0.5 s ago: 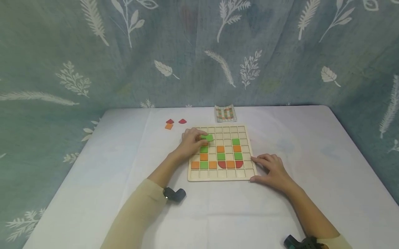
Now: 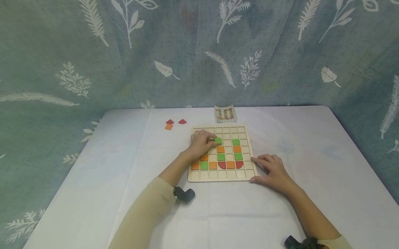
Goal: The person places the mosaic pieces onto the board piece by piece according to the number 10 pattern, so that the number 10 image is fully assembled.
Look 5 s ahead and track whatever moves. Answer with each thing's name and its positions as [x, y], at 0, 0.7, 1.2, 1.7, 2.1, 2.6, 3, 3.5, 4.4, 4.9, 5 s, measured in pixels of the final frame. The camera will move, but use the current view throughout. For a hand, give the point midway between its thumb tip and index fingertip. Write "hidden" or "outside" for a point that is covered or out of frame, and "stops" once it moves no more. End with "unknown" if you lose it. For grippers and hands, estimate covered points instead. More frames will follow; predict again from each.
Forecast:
red quarter-circle tile: [183, 122] [183, 122] [183, 122] [183, 122] [183, 122] [183, 122] [185, 122] [187, 124] [199, 123] [209, 129] [211, 130]
left hand: [211, 140] [212, 141] [207, 138] [191, 128] [178, 124] [176, 121] [181, 122] [182, 123] [194, 123] [205, 129] [206, 130]

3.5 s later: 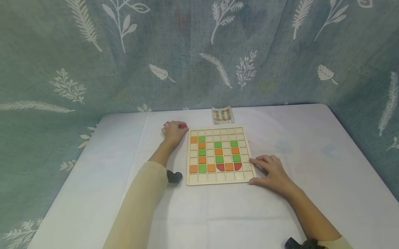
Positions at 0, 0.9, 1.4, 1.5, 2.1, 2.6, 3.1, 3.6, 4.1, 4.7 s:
red quarter-circle tile: [184, 127] [195, 125] [206, 131] [208, 131] [216, 136] stops
left hand: [179, 126] [191, 125] [202, 131] [204, 132] [212, 136] [213, 136] [203, 131] [185, 127] [168, 126] [159, 130]

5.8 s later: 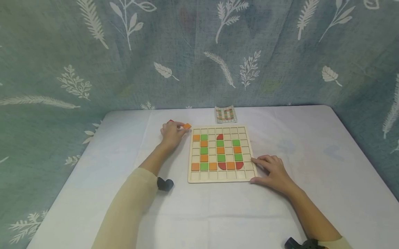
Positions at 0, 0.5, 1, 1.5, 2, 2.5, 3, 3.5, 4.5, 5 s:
orange square tile: [187, 127] [198, 126] [214, 130] [224, 136] stops
left hand: [179, 127] [190, 126] [206, 130] [217, 135] [219, 135] [219, 135] [208, 129] [194, 124] [166, 121] [167, 124]

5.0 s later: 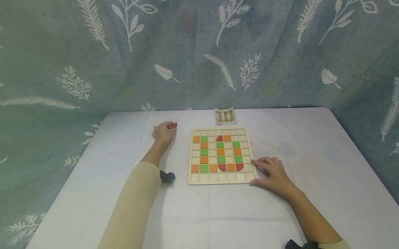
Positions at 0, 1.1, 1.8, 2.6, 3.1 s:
red quarter-circle tile: [173, 125] [182, 127] [204, 125] [233, 135] [235, 138]
left hand: [167, 126] [174, 127] [196, 125] [224, 135] [227, 137]

